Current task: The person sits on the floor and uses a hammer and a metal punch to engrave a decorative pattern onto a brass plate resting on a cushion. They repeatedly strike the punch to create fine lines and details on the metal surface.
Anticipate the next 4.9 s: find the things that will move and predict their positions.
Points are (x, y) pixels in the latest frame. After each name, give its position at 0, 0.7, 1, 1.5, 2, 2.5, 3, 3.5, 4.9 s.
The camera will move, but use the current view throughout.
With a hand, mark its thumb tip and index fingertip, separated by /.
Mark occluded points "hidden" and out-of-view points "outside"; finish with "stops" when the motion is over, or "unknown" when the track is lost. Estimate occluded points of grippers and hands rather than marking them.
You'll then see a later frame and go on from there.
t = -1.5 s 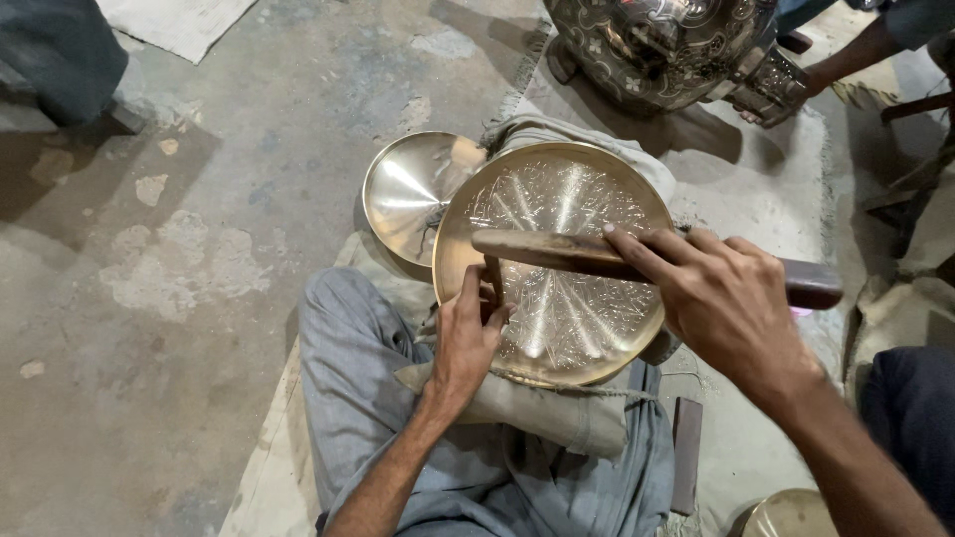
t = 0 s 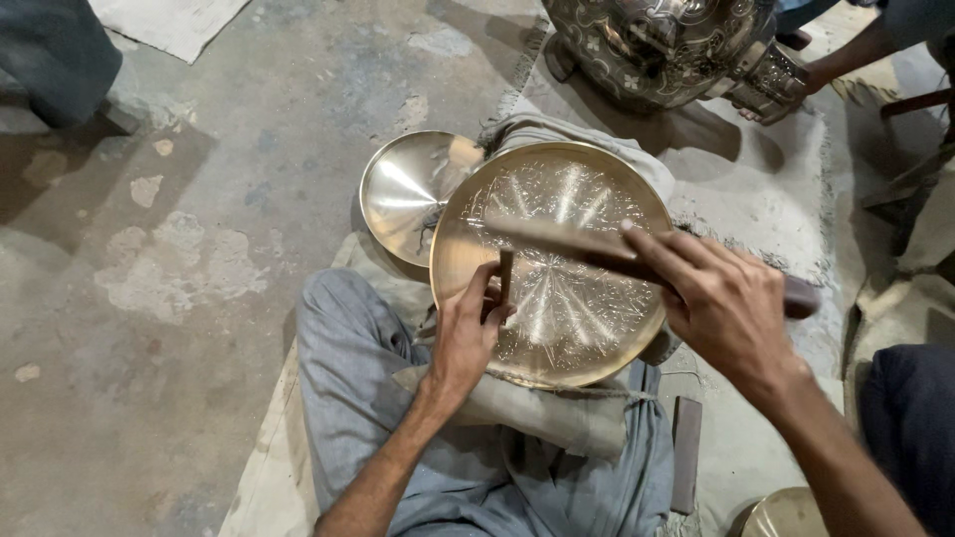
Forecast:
long wooden mallet stick: (648, 263) (661, 288) (669, 298) (667, 247) (668, 254) (644, 253) (645, 266) (669, 291) (657, 263)
small metal punch: (504, 279) (525, 286) (521, 278) (523, 280) (521, 279) (499, 278) (494, 284) (525, 277) (498, 284)
left hand: (506, 305)/(502, 266) (511, 312)/(521, 271) (517, 310)/(521, 263) (512, 308)/(523, 266) (506, 304)/(520, 263) (507, 303)/(501, 266) (509, 310)/(495, 276) (520, 314)/(521, 266) (506, 309)/(492, 268)
right hand: (660, 274)/(631, 234) (676, 303)/(641, 255) (687, 320)/(658, 269) (676, 302)/(688, 237) (679, 295)/(682, 229) (662, 277)/(649, 224) (660, 286)/(637, 235) (687, 308)/(651, 261) (665, 273)/(623, 236)

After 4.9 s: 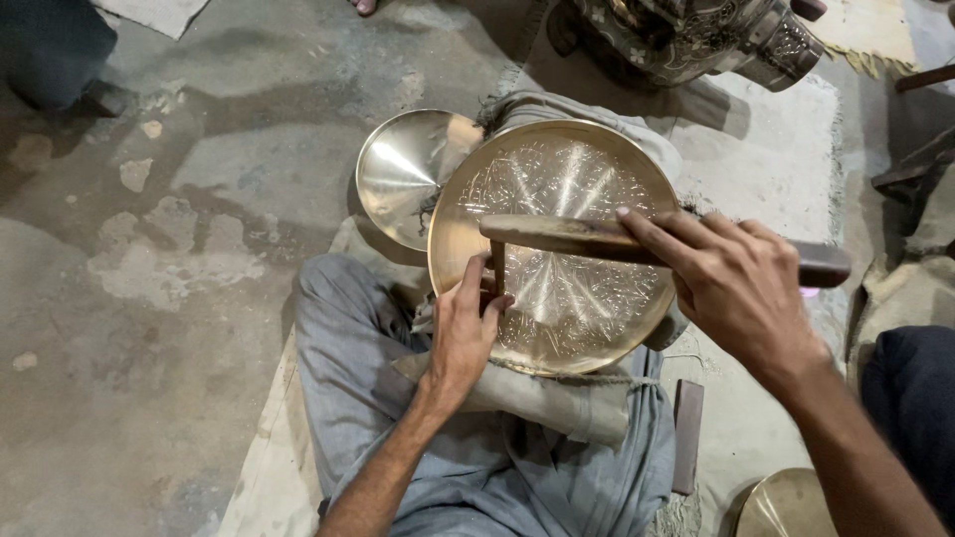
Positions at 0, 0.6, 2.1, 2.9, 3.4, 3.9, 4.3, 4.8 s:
long wooden mallet stick: (661, 246) (667, 251) (642, 211) (629, 212) (672, 265) (654, 226) (662, 256) (642, 223)
small metal punch: (498, 268) (516, 270) (502, 267) (495, 272) (520, 266) (517, 269) (508, 269) (505, 275)
left hand: (507, 293)/(493, 252) (513, 299)/(514, 254) (502, 293)/(503, 253) (510, 301)/(492, 265) (519, 301)/(516, 251) (504, 300)/(512, 256) (504, 302)/(501, 254) (501, 302)/(502, 256)
right hand: (669, 256)/(627, 218) (677, 277)/(672, 224) (662, 263)/(662, 196) (651, 262)/(649, 188) (694, 280)/(649, 234) (667, 274)/(674, 208) (673, 271)/(637, 228) (675, 270)/(662, 203)

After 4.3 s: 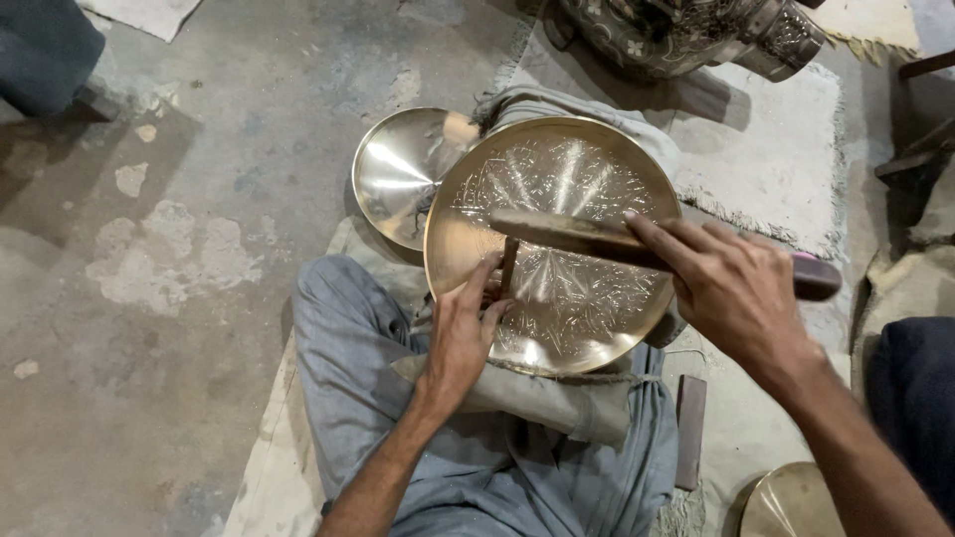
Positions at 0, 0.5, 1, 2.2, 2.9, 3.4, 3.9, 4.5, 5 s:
long wooden mallet stick: (662, 251) (642, 218) (629, 225) (671, 263) (655, 247) (649, 247) (651, 258) (682, 282) (738, 256)
small metal punch: (507, 267) (505, 273) (485, 273) (504, 267) (500, 274) (482, 284) (477, 291) (454, 250) (521, 263)
left hand: (503, 300)/(500, 252) (501, 300)/(501, 254) (505, 301)/(478, 264) (509, 302)/(496, 251) (498, 301)/(494, 253) (505, 301)/(482, 272) (500, 308)/(468, 268) (472, 278)/(448, 217) (522, 297)/(529, 239)
right hand: (673, 266)/(636, 224) (675, 265)/(662, 198) (658, 256)/(635, 198) (689, 280)/(651, 233) (668, 262)/(619, 219) (658, 254)/(602, 223) (651, 264)/(604, 229) (652, 317)/(677, 296) (666, 297)/(689, 273)

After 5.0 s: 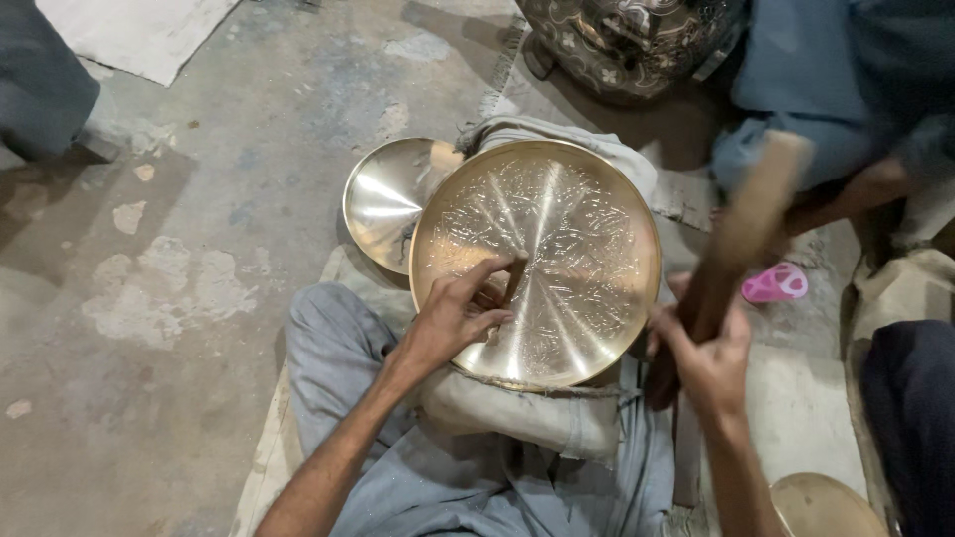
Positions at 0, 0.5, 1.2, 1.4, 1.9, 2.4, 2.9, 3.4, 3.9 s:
long wooden mallet stick: (722, 268) (668, 313) (641, 340) (637, 344) (639, 361) (638, 370) (645, 356) (661, 344) (680, 336)
small metal punch: (512, 283) (545, 295) (551, 312) (556, 315) (562, 327) (563, 331) (556, 316) (551, 302) (551, 306)
left hand: (514, 317)/(518, 260) (530, 325)/(551, 282) (532, 335)/(564, 299) (529, 333)/(564, 304) (529, 329)/(565, 317) (527, 334)/(562, 326) (527, 338)/(557, 308) (536, 332)/(556, 288) (534, 333)/(555, 289)
right hand: (655, 311)/(676, 287) (631, 373)/(644, 345) (660, 382)/(669, 321) (661, 384)/(676, 328) (653, 403)/(672, 351) (649, 408)/(669, 361) (661, 398)/(671, 344) (651, 396)/(682, 340) (664, 377)/(689, 331)

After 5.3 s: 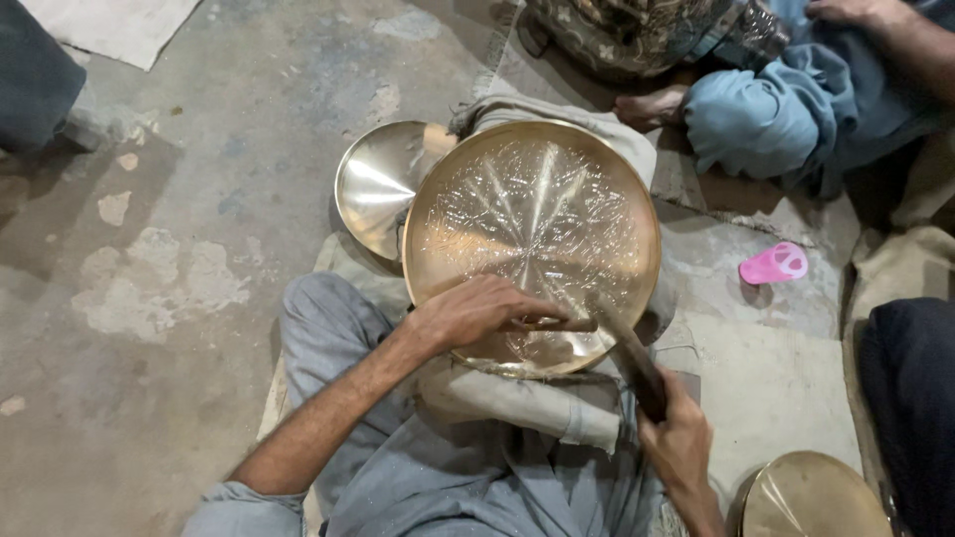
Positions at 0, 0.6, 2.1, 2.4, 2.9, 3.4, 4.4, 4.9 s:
long wooden mallet stick: (637, 367) (646, 369) (652, 336) (667, 344) (664, 342) (669, 336) (689, 308) (690, 347)
small metal punch: (561, 325) (538, 283) (554, 300) (555, 310) (555, 310) (539, 291) (541, 291) (548, 301)
left hand: (523, 315)/(568, 308) (526, 310)/(554, 274) (521, 324)/(560, 287) (523, 332)/(557, 294) (520, 331)/(553, 296) (524, 323)/(538, 280) (525, 320)/(544, 276) (523, 325)/(552, 291)
right hand: (643, 393)/(659, 373) (659, 409)/(668, 375) (670, 377)/(680, 326) (661, 378)/(678, 342) (658, 383)/(678, 348) (671, 366)/(682, 327) (682, 350)/(694, 292) (671, 369)/(695, 316)

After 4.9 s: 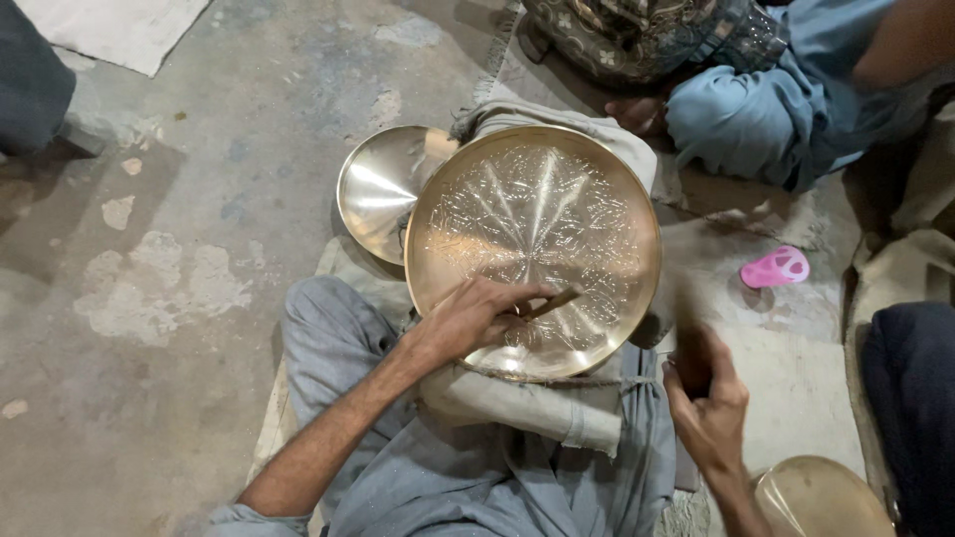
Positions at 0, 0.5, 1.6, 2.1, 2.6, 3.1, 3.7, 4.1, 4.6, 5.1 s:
long wooden mallet stick: (691, 351) (675, 365) (675, 309) (667, 318) (667, 319) (666, 306) (672, 286) (662, 317) (651, 357) (692, 447)
small metal punch: (549, 304) (552, 315) (534, 287) (537, 290) (543, 293) (526, 285) (528, 289) (543, 296) (547, 305) (352, 281)
left hand: (524, 328)/(553, 294) (526, 332)/(556, 303) (520, 318)/(535, 273) (523, 321)/(536, 276) (526, 324)/(540, 278) (521, 318)/(528, 272) (519, 318)/(529, 278) (526, 327)/(542, 282) (525, 318)/(563, 301) (375, 309)/(347, 268)
right hand: (672, 372)/(696, 319) (659, 393)/(680, 351) (677, 352)/(696, 294) (677, 346)/(672, 286) (683, 347)/(673, 291) (686, 331)/(666, 276) (673, 322)/(683, 259) (665, 338)/(669, 279) (668, 401)/(682, 357) (647, 458)/(656, 423)

